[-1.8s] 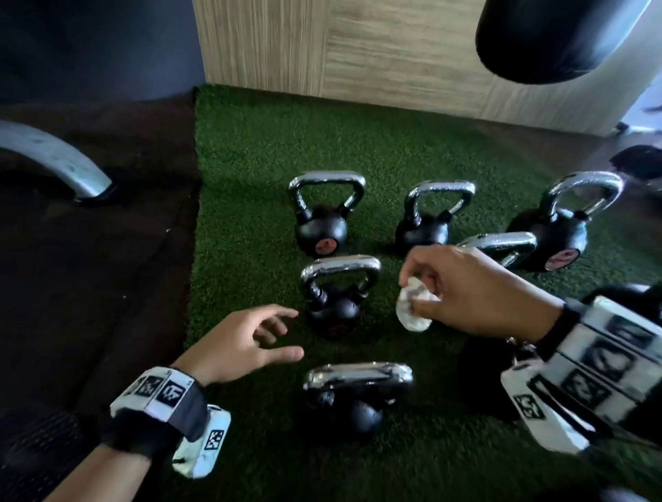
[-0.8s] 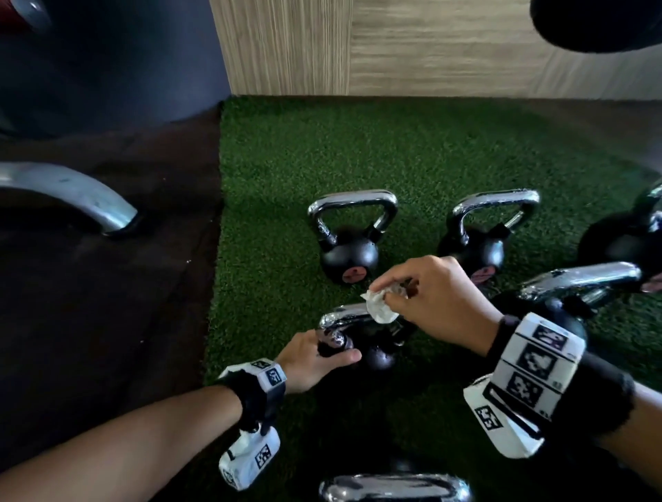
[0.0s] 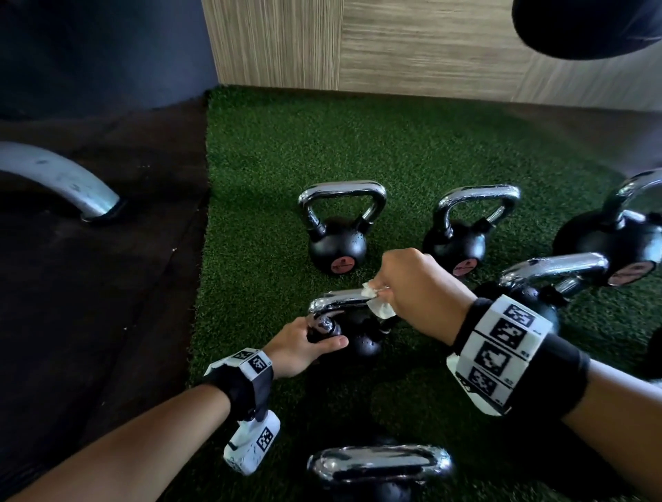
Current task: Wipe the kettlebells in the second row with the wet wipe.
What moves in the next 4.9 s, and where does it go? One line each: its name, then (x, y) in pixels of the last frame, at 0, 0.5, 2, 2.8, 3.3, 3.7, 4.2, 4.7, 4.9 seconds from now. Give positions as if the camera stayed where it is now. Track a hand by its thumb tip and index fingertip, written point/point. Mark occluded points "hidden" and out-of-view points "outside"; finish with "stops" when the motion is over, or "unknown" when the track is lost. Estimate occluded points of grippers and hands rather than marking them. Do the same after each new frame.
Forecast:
crumpled white wet wipe: (379, 302) (406, 307) (357, 273) (364, 297) (313, 312) (309, 331) (325, 343) (341, 305) (346, 303)
left hand: (345, 341)/(334, 336) (346, 339)/(337, 328) (346, 266)/(358, 265) (356, 297)/(362, 304) (309, 303)/(311, 289) (306, 319)/(307, 311) (326, 331)/(323, 330) (342, 283)/(337, 287) (345, 286)/(345, 292)
right hand: (387, 295)/(382, 297) (412, 307)/(403, 303) (354, 266)/(377, 240) (366, 341)/(371, 321) (369, 338)/(372, 320) (368, 338)/(375, 317) (384, 351)/(379, 321) (393, 359)/(379, 354) (379, 345)/(372, 341)

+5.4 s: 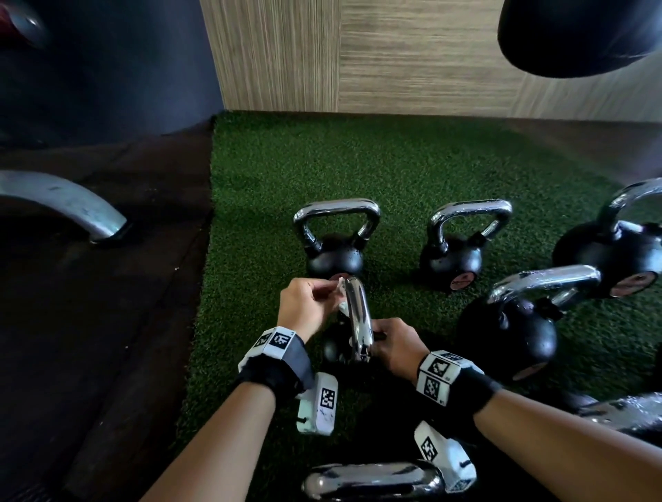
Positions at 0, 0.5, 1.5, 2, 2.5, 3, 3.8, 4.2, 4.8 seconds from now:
crumpled white wet wipe: (341, 295) (353, 302) (353, 370) (336, 301) (370, 274) (364, 302) (352, 281) (341, 300) (336, 339)
small black kettlebell with chrome handle: (352, 331) (353, 331) (356, 330) (351, 338) (351, 338) (352, 331) (343, 325) (340, 323) (331, 322)
left hand: (345, 294)/(339, 283) (357, 302)/(351, 294) (354, 378)/(352, 372) (330, 294)/(323, 293) (336, 330)/(336, 295) (370, 376)/(345, 298) (354, 374)/(346, 324) (351, 369)/(354, 331) (347, 367)/(357, 349)
right hand: (357, 345)/(354, 339) (351, 348)/(350, 344) (360, 349)/(357, 350) (340, 315)/(334, 276) (364, 279)/(368, 267) (355, 310)/(357, 309) (355, 286)/(350, 274) (340, 306)/(342, 294) (340, 346)/(339, 334)

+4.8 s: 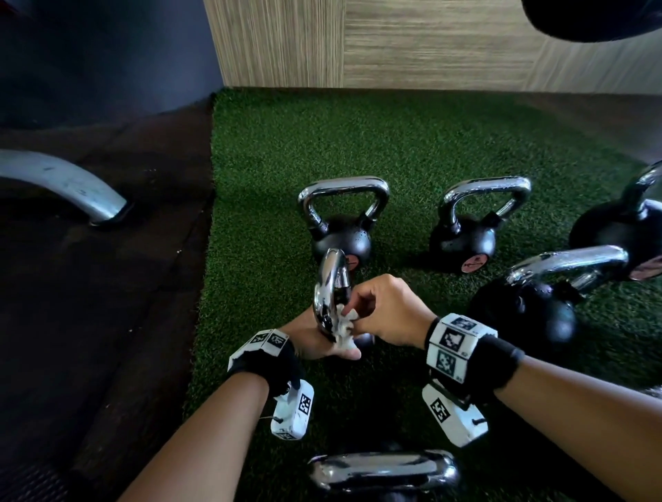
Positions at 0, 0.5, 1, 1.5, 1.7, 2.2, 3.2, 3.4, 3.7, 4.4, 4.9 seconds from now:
crumpled white wet wipe: (344, 324) (354, 330) (362, 316) (366, 294) (371, 284) (369, 273) (380, 298) (389, 312) (401, 316) (400, 161) (373, 155)
small black kettlebell with chrome handle: (338, 306) (345, 312) (352, 317) (355, 317) (355, 317) (357, 315) (360, 321) (357, 330) (356, 332) (370, 304) (370, 304)
left hand: (355, 352)/(365, 334) (355, 359)/(353, 321) (359, 367)/(355, 310) (366, 370)/(370, 294) (367, 371)/(368, 291) (362, 370)/(355, 293) (347, 346)/(364, 284) (324, 335)/(356, 282) (326, 335)/(350, 273) (300, 242)/(292, 225) (322, 253)/(295, 233)
right hand: (348, 331)/(347, 319) (360, 332)/(345, 331) (354, 326)/(342, 319) (356, 304)/(357, 292) (358, 297)/(365, 286) (366, 279)/(370, 285) (386, 292)/(386, 294) (396, 303)/(406, 303) (405, 304)/(417, 306) (400, 159)/(395, 142) (373, 155)/(368, 147)

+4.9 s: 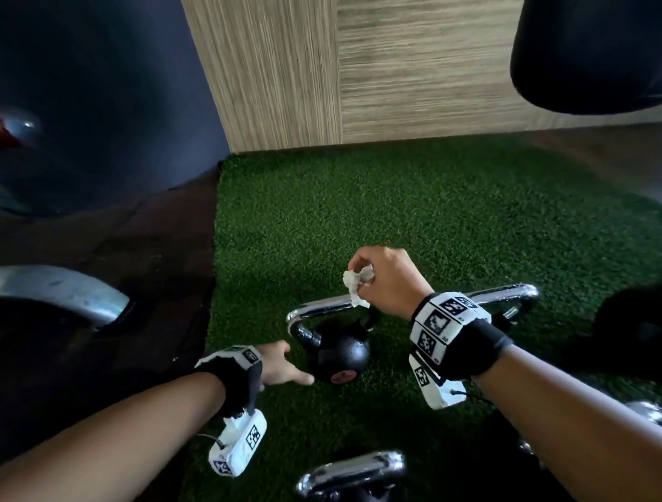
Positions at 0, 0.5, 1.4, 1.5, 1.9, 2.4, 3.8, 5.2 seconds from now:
crumpled white wet wipe: (357, 285) (334, 293) (363, 297) (367, 299) (381, 314) (381, 346) (332, 302) (303, 317)
left hand: (313, 377)/(287, 343) (331, 330)/(328, 322) (332, 331)/(333, 314) (331, 331)/(333, 314) (330, 331)/(333, 317) (314, 367)/(305, 365) (326, 306)/(332, 293) (301, 319)/(298, 314)
right hand: (357, 286)/(351, 275) (335, 292)/(326, 280) (367, 295)/(356, 294) (374, 297)/(364, 297) (384, 320)/(385, 321) (382, 353)/(389, 351) (351, 341)/(359, 325) (367, 361)/(368, 347)

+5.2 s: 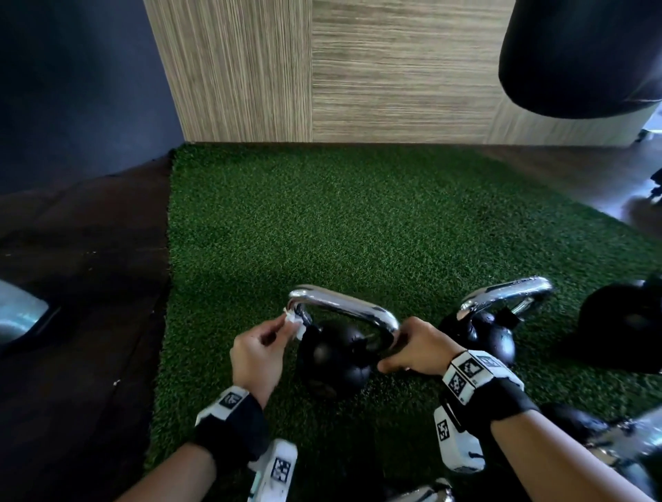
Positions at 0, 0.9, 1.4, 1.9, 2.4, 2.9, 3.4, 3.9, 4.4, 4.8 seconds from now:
crumpled white wet wipe: (295, 322) (330, 285) (331, 278) (342, 334) (335, 375) (311, 290) (321, 291) (362, 298) (359, 284) (355, 275)
small black kettlebell with chrome handle and red label: (339, 344) (340, 335) (340, 336) (342, 335) (341, 334) (328, 343) (328, 343) (344, 331) (341, 331) (339, 326)
left hand: (295, 324)/(288, 318) (331, 284)/(328, 278) (330, 288)/(330, 280) (340, 345)/(334, 334) (332, 378)/(334, 368) (305, 308)/(305, 289) (304, 305)/(314, 291) (362, 386)/(330, 302) (347, 387)/(341, 310) (346, 385)/(336, 306)
right hand: (376, 370)/(378, 354) (334, 344)/(341, 344) (339, 345)/(341, 342) (345, 345)/(341, 347) (336, 345)/(333, 340) (329, 318)/(318, 278) (320, 301)/(322, 282) (361, 302)/(364, 294) (360, 292)/(356, 288) (360, 283)/(359, 270)

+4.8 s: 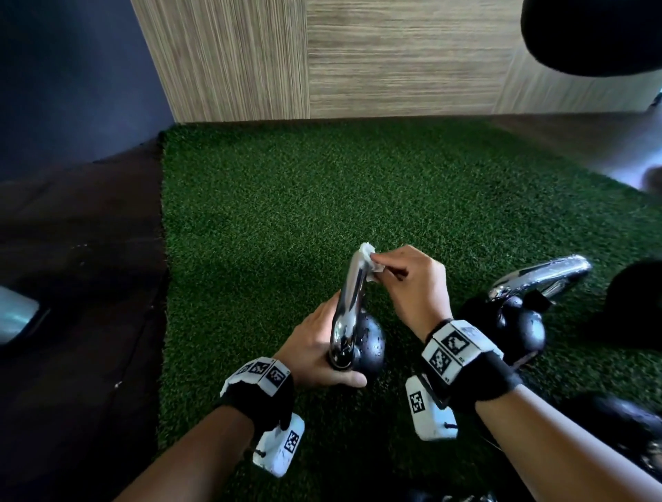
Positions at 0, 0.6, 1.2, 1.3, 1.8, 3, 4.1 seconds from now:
crumpled white wet wipe: (370, 261) (353, 264) (339, 317) (339, 325) (312, 343) (341, 284) (344, 290)
small black kettlebell with chrome handle and red label: (356, 318) (353, 315) (343, 310) (342, 313) (349, 326) stops
left hand: (367, 382)/(350, 295) (361, 365)/(357, 296) (355, 353)/(364, 312) (355, 358)/(366, 308) (352, 386)/(351, 317) (354, 389)/(354, 311) (357, 391)/(356, 310)
right hand: (377, 270)/(375, 255) (363, 271)/(360, 257) (343, 324)/(347, 313) (344, 331)/(345, 320) (350, 350)/(334, 343) (355, 308)/(362, 301) (365, 287)/(365, 298)

